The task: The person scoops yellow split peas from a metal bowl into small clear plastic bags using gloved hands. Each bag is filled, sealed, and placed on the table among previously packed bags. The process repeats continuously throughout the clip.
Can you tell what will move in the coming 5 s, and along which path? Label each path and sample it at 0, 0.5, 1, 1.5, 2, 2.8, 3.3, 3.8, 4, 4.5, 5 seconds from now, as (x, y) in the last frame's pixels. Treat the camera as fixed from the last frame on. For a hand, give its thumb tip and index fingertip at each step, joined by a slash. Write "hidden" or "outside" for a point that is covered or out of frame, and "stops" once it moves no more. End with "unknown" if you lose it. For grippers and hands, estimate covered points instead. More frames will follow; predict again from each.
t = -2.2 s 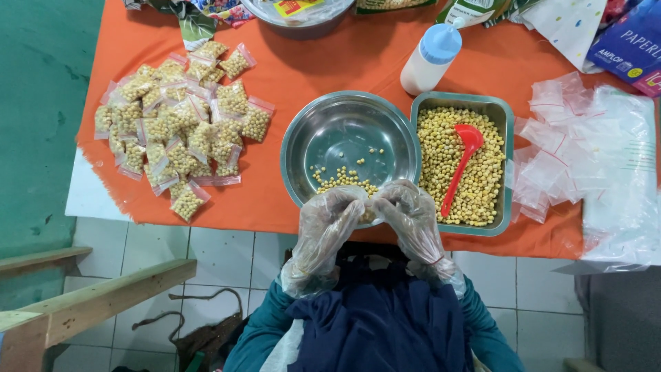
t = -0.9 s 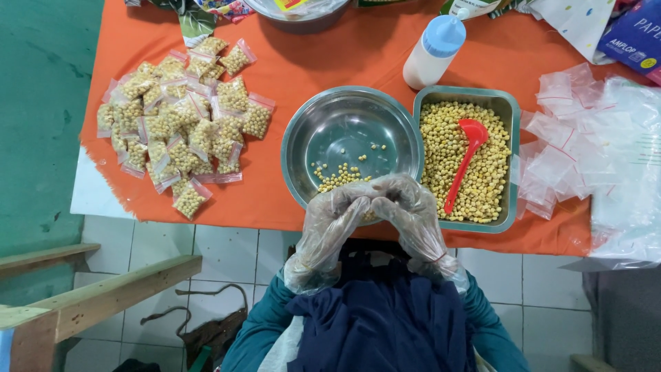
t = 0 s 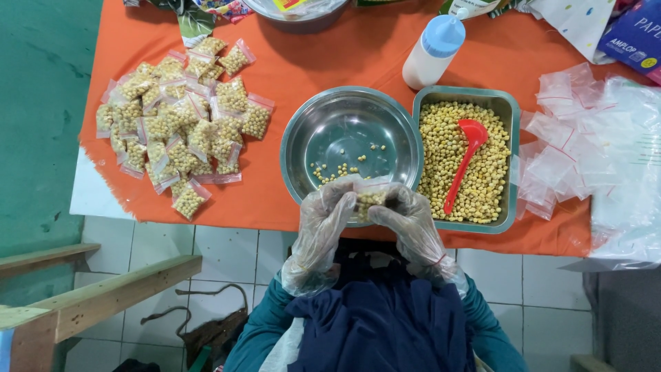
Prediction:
small clear zip bag filled with peas: (371, 198) (377, 198) (376, 190) (370, 191) (369, 203) (353, 198) (350, 196) (354, 197) (349, 195) (307, 196) (239, 165)
left hand: (365, 189)/(372, 181) (383, 209)/(378, 194) (377, 207)/(372, 204) (369, 209)/(363, 218) (366, 229)/(364, 225) (366, 230)/(366, 222) (365, 223)/(360, 212) (366, 215)/(362, 211) (361, 208)/(359, 208) (307, 220)/(306, 207) (233, 178)/(222, 167)
right hand: (354, 204)/(369, 197) (364, 205)/(373, 193) (372, 194)/(383, 200) (374, 202)/(383, 211) (352, 219)/(360, 227) (352, 228)/(362, 210) (358, 218)/(361, 206) (357, 211)/(360, 207) (347, 211)/(355, 205) (298, 213)/(298, 198) (220, 172)/(227, 167)

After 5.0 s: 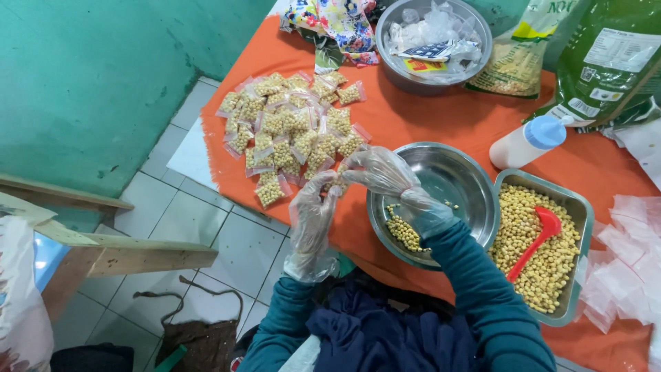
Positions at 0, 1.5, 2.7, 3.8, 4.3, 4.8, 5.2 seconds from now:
small clear zip bag filled with peas: (339, 178) (350, 170) stops
small empty clear zip bag: hidden hidden (632, 302) (505, 239) (496, 234) (468, 227) (406, 196)
left hand: (340, 186)/(334, 174) (480, 225)/(483, 213) (619, 289)/(618, 281) (508, 252)/(513, 209) (503, 246)/(502, 211) (471, 242)/(465, 214) (419, 210)/(409, 176)
right hand: (340, 176)/(343, 175) (487, 235)/(493, 228) (630, 320)/(640, 310) (512, 247)/(520, 246) (505, 243)/(514, 237) (482, 222)/(486, 217) (439, 190)/(442, 175)

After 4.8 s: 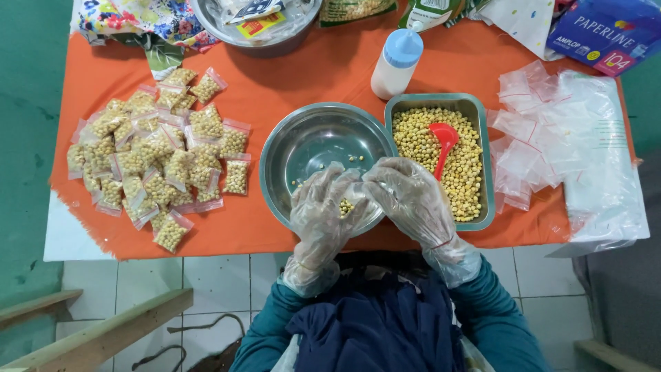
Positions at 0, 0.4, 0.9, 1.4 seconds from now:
small empty clear zip bag: (355, 192) (283, 188) (296, 192) (326, 191)
left hand: (368, 202)/(353, 177) (304, 195)/(274, 167) (311, 191)/(287, 164) (340, 198)/(329, 168)
right hand: (361, 184)/(362, 178) (318, 162)/(316, 144) (328, 217)/(333, 210) (368, 179)/(361, 169)

